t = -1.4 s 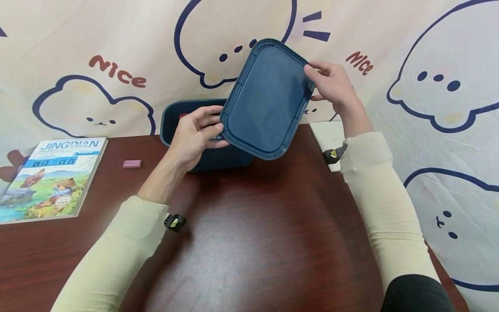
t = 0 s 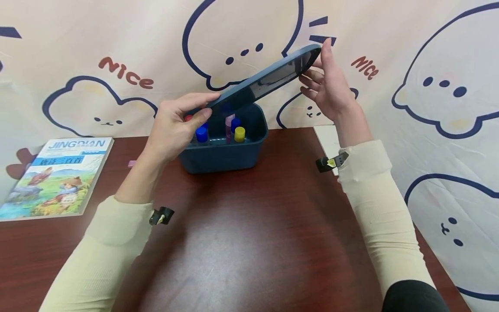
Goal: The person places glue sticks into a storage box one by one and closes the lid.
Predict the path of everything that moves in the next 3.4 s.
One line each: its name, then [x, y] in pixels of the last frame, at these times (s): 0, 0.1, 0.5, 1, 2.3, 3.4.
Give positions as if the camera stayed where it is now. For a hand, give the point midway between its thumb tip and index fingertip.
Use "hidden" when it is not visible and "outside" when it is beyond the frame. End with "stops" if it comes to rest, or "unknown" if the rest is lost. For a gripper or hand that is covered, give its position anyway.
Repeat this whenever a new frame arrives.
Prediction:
blue plastic box lid: [253, 85] [251, 84] [242, 86] [236, 89] [218, 108] [217, 121]
left hand: [211, 103] [210, 103] [200, 100] [193, 100] [164, 115] [172, 132]
right hand: [309, 51] [307, 53] [304, 57] [294, 67] [267, 107] [260, 121]

